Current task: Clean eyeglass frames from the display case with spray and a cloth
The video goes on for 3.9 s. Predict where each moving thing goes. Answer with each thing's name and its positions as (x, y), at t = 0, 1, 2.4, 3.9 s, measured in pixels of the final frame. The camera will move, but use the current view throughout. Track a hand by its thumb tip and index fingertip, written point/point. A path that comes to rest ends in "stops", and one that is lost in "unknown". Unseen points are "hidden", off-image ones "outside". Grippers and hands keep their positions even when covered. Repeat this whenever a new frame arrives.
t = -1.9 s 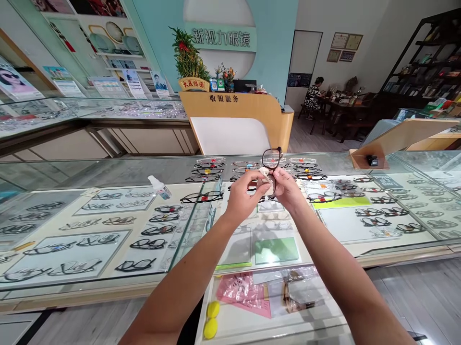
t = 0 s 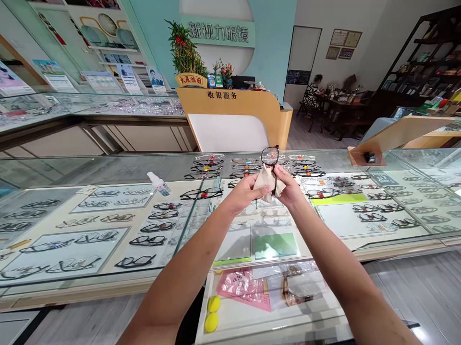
dark-framed eyeglasses: (272, 169) (275, 167) (261, 180) (261, 185)
beige cleaning cloth: (267, 182) (268, 180) (242, 164) (253, 171)
left hand: (276, 189)/(272, 184) (270, 177)/(270, 181) (250, 162)/(252, 169) (267, 179)/(260, 175)
right hand: (273, 169)/(273, 170) (276, 167)/(277, 169) (262, 180)/(264, 184) (263, 183)/(266, 188)

